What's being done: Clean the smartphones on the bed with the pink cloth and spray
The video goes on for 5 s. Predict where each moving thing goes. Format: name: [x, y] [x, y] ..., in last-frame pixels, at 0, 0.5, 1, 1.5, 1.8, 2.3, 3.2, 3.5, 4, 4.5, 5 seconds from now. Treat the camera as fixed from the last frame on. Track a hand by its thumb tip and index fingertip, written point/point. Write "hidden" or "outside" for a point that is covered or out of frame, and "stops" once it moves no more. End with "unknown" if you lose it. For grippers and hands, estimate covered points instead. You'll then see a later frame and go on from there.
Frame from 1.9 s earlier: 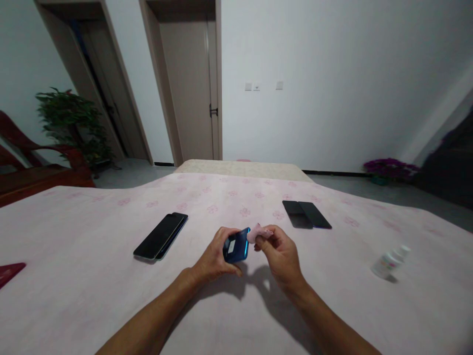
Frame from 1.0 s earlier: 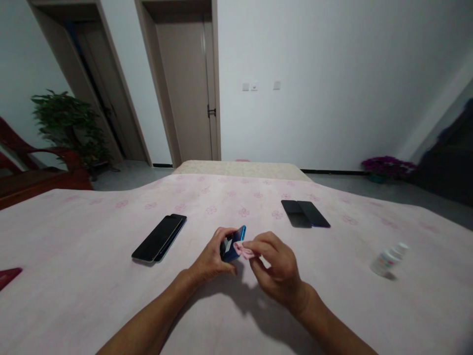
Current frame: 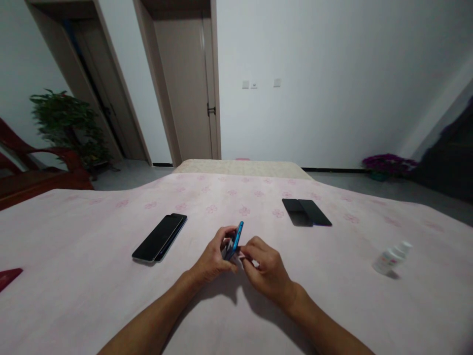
blue smartphone: [235, 243] [231, 239] [228, 239] [237, 244] [238, 263] stops
small pink cloth: [248, 259] [238, 253] [248, 244] [253, 244] [256, 244] [247, 252] [233, 238] [228, 244] stops
left hand: [243, 272]/[239, 230] [240, 256]/[236, 227] [232, 233]/[234, 237] [237, 248]/[240, 243] [235, 271]/[250, 271] [232, 273]/[246, 268] [238, 297]/[240, 265] stops
right hand: [247, 254]/[237, 255] [245, 255]/[235, 256] [248, 244]/[243, 247] [253, 247]/[247, 252] [257, 239]/[255, 245] [248, 252]/[243, 253] [237, 237]/[232, 239] [231, 239]/[227, 243] [229, 238]/[226, 241] [226, 240]/[225, 243] [231, 238]/[228, 243]

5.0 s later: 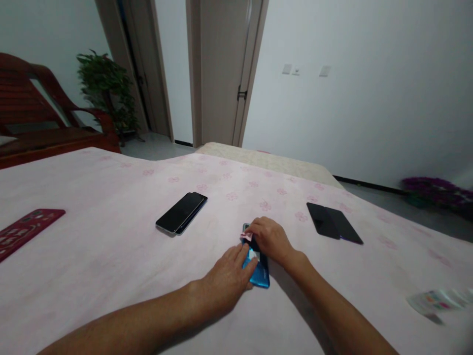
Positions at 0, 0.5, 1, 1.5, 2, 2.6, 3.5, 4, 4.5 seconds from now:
small pink cloth: [246, 237] [251, 224] [246, 223] [248, 224] [264, 228] [259, 230] [267, 231] stops
small white spray bottle: [437, 301] [437, 301] [437, 301] [437, 301] [437, 301] [376, 279] [296, 252] [289, 251] [287, 250]
left hand: [252, 286]/[258, 258] [253, 286]/[259, 259] [252, 286]/[258, 260] [253, 280]/[256, 263] [270, 227]/[264, 230] [265, 227]/[255, 220] [268, 232]/[264, 224] stops
right hand: [251, 230]/[247, 234] [251, 222]/[248, 225] [249, 221]/[244, 222] [249, 223]/[249, 226] [278, 226]/[275, 225] [422, 265]/outside [304, 227]/[294, 237] [294, 232]/[283, 232] [283, 234]/[277, 234]

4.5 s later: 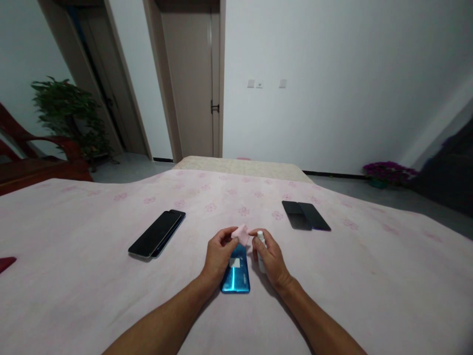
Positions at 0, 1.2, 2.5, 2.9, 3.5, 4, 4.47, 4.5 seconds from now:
right hand: [254, 236]/[250, 237] [264, 229]/[252, 240] [264, 225]/[261, 248] [261, 233]/[261, 252] [261, 233]/[260, 249] [261, 231]/[262, 246] stops

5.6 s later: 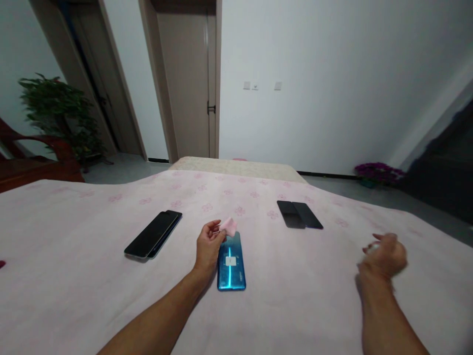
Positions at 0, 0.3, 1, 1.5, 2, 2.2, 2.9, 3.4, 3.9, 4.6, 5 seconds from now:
blue smartphone: [231, 260] [231, 260] [231, 260] [231, 260] [231, 260] [231, 260] [230, 261] [229, 248] [229, 249] [230, 249] [228, 245]
small pink cloth: [228, 226] [229, 227] [229, 227] [229, 228] [229, 229] [235, 230] [254, 238] [239, 246] [233, 230] [231, 231] [239, 233]
left hand: [227, 229]/[219, 222] [227, 230]/[220, 222] [227, 230]/[220, 222] [228, 230]/[220, 222] [228, 231]/[220, 223] [233, 233]/[225, 224] [233, 279]/[230, 248] [224, 273]/[230, 250] [230, 272]/[227, 260] [243, 277]/[231, 255] [231, 266]/[229, 256]

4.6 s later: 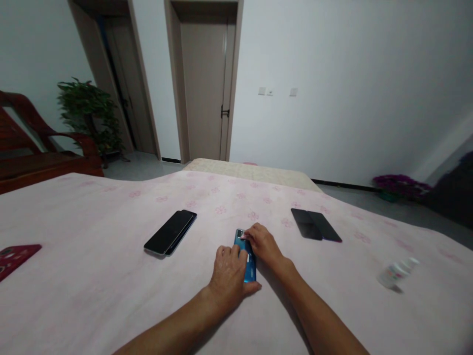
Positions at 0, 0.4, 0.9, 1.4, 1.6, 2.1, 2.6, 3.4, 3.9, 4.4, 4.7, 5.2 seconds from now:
blue smartphone: [245, 254] [243, 250] [243, 245] [244, 247] [242, 240] [244, 241] [236, 242] [239, 242] [240, 237] [243, 237] [246, 244] [243, 245]
small pink cloth: [245, 236] [255, 239] [250, 232] [254, 232] [240, 241] [258, 227] [247, 233] [248, 236] [241, 235] [241, 238] [259, 227] [255, 228]
left hand: [258, 284]/[245, 260] [245, 272]/[243, 261] [231, 262]/[240, 248] [232, 259]/[241, 249] [230, 254]/[237, 248] [232, 254]/[239, 248] [223, 241]/[229, 241] [242, 267]/[229, 249] [234, 251]/[230, 253] [233, 249]/[232, 256] [235, 254]/[235, 261] [230, 252]/[231, 262]
right hand: [249, 234]/[245, 237] [253, 238]/[250, 237] [255, 237]/[248, 233] [259, 233]/[251, 228] [249, 244]/[239, 239] [259, 223]/[256, 222] [248, 233]/[245, 233] [250, 237]/[245, 238] [246, 238]/[240, 234] [248, 241]/[240, 236] [261, 230]/[255, 225] [257, 226]/[254, 226]

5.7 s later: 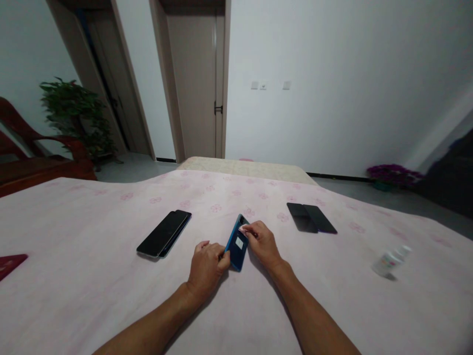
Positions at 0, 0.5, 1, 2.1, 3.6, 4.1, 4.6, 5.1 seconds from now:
blue smartphone: [238, 243] [242, 244] [244, 247] [244, 247] [244, 247] [244, 248] [232, 248] [221, 253]
small pink cloth: [243, 229] [239, 237] [247, 252] [239, 227] [251, 260] [262, 252] [261, 249] [257, 248]
left hand: [227, 251]/[227, 264] [235, 258]/[229, 265] [229, 267]/[225, 258] [244, 271]/[244, 256] [225, 251]/[235, 245] [231, 264]/[258, 256] [230, 269]/[240, 242] [231, 271]/[234, 243]
right hand: [245, 229]/[241, 229] [240, 236]/[237, 237] [245, 248]/[243, 251] [237, 226]/[236, 228] [253, 260]/[247, 266] [262, 251]/[256, 245] [260, 258]/[258, 251] [256, 247]/[260, 251]

